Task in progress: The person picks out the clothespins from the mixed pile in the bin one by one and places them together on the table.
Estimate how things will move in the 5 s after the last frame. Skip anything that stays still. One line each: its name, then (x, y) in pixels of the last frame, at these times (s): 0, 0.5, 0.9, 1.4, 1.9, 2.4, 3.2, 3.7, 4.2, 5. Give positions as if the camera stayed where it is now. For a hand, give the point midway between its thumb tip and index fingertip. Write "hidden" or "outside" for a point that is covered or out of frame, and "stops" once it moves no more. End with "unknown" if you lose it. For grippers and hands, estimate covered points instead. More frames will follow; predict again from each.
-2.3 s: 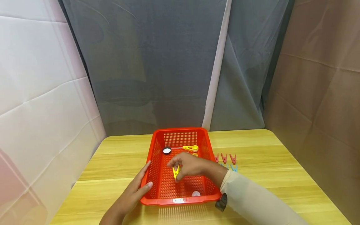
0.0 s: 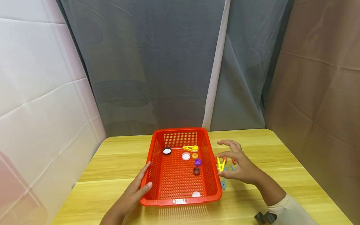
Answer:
yellow clothespin: (221, 166) (233, 172) (234, 174) (230, 179) stops
right hand: (208, 165) (220, 172) (221, 174) (219, 179) (219, 181) (220, 179) (222, 183) (222, 181) (222, 177) (219, 159)

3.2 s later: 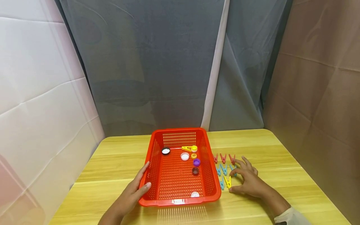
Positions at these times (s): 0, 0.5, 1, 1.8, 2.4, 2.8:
right hand: (221, 183) (221, 181) (220, 178) (218, 159) (205, 142) (194, 134)

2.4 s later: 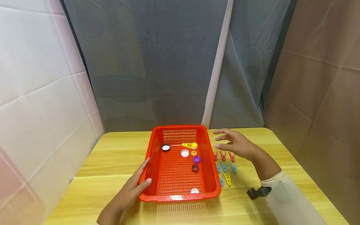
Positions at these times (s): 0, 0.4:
right hand: (206, 140) (195, 132)

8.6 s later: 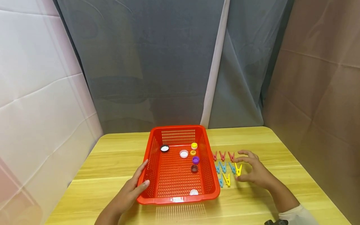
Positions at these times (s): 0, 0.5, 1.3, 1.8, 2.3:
yellow clothespin: (238, 170) (237, 178) stops
right hand: (226, 170) (225, 178) stops

